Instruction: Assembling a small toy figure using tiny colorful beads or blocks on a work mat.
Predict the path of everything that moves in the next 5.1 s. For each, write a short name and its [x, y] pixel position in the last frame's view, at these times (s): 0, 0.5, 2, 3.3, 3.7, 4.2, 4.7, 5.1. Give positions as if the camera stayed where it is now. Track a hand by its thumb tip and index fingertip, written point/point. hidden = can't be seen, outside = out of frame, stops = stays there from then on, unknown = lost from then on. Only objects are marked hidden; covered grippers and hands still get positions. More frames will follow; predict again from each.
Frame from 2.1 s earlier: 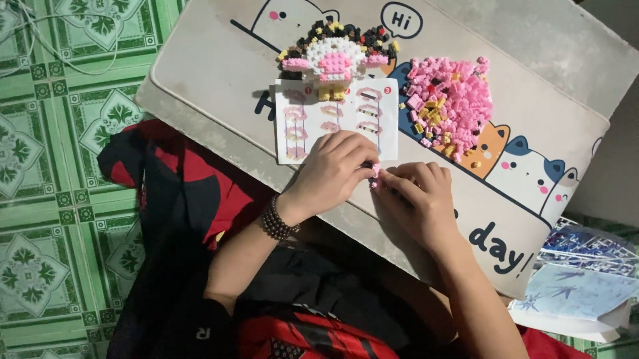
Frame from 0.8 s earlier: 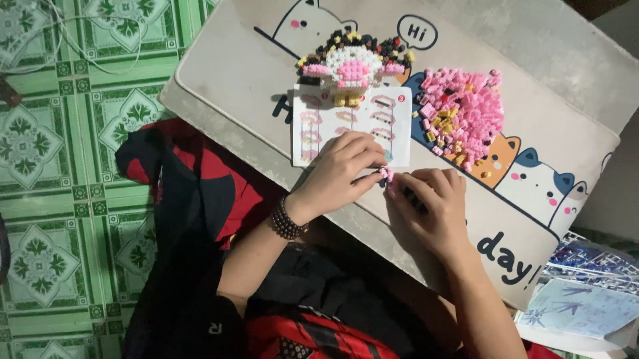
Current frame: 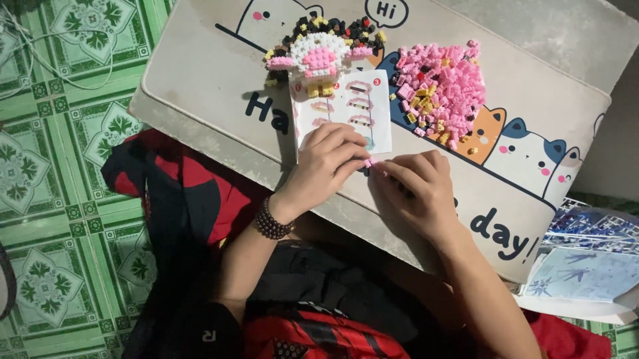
left hand: [365, 160]/[365, 160] [364, 162]/[367, 155] [370, 161]/[371, 154] [368, 157]/[371, 153] [369, 158]/[372, 153] [371, 157]/[375, 154] [369, 155]/[371, 155] [364, 171]/[374, 149]

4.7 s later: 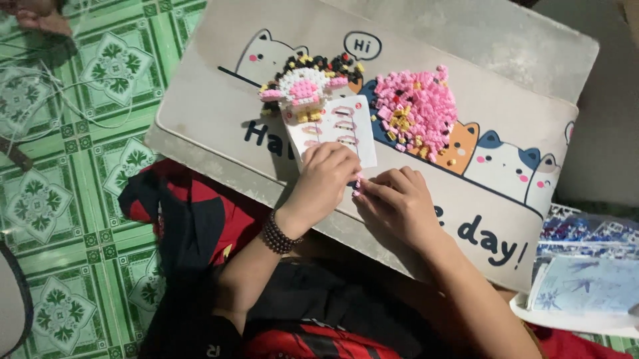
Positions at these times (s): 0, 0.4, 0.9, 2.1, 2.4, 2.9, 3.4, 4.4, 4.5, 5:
small pink block assembly: [357, 184] [360, 182] [357, 178] [379, 168] [378, 168] [373, 176] [371, 173] [367, 177] stops
left hand: [358, 173]/[360, 173] [354, 187]/[361, 166] [286, 155]/[283, 128] [392, 119]/[389, 123] [390, 121]/[389, 123] [365, 168]/[364, 159] [365, 172]/[366, 163] stops
right hand: [359, 197]/[361, 184] [360, 197]/[364, 182] [362, 198]/[355, 178] [378, 182]/[377, 172] [378, 184]/[379, 174] [372, 193]/[377, 178] [373, 194]/[374, 174] [373, 191]/[374, 180] stops

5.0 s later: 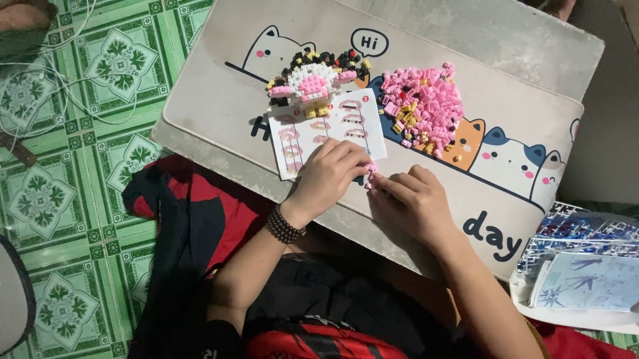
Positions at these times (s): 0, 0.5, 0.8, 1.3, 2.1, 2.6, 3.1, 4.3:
left hand: [370, 169]/[368, 164] [371, 169]/[368, 164] [370, 169]/[369, 163] [370, 167]/[369, 163] [367, 166]/[366, 166] [367, 164]/[367, 151] [368, 174]/[376, 156] [369, 146]/[375, 140]
right hand: [378, 190]/[378, 180] [378, 190]/[378, 179] [378, 189]/[377, 180] [378, 190]/[377, 179] [376, 190]/[375, 177] [380, 182]/[380, 171] [384, 182]/[379, 167] [385, 178]/[383, 169]

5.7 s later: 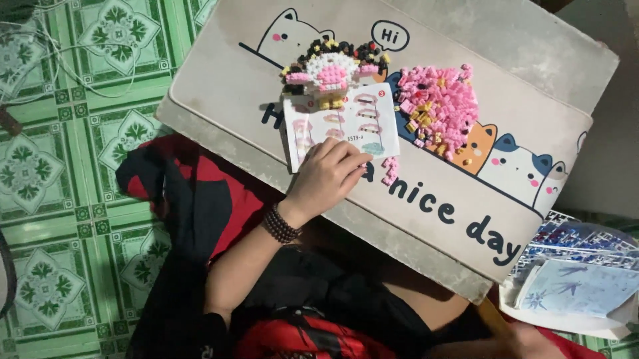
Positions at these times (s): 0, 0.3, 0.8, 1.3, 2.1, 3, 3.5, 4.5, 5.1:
small pink block assembly: [390, 170] [390, 170] [390, 170] [390, 170] [387, 173] [389, 153] [383, 167] stops
tiny pink block: hidden [364, 167] [363, 163] [365, 167] hidden [376, 158] hidden hidden hidden
left hand: [360, 169]/[369, 158] [361, 172]/[367, 157] [363, 168]/[364, 159] [360, 173]/[362, 162] [326, 163]/[321, 155] [374, 163]/[373, 152] [379, 159]/[373, 156] [387, 162]/[382, 159] [381, 150]/[384, 153]
right hand: outside [322, 297]/[320, 296] [224, 306]/[208, 309] [338, 299]/[318, 298] [389, 195]/[381, 185] [391, 165]/[391, 161] [396, 171]/[392, 160] [391, 179]/[390, 169] [391, 178]/[393, 171]

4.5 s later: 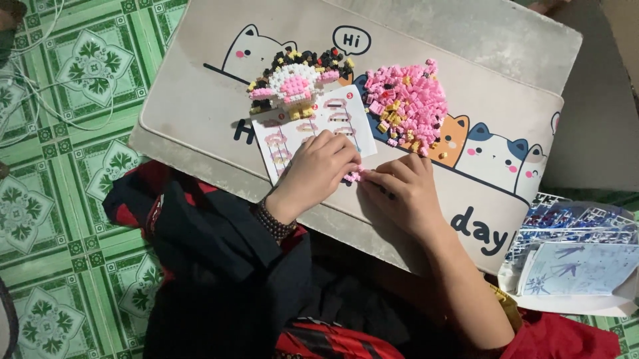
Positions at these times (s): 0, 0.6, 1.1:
left hand: [359, 166]/[354, 164] [351, 156]/[354, 158] [355, 154]/[361, 158]

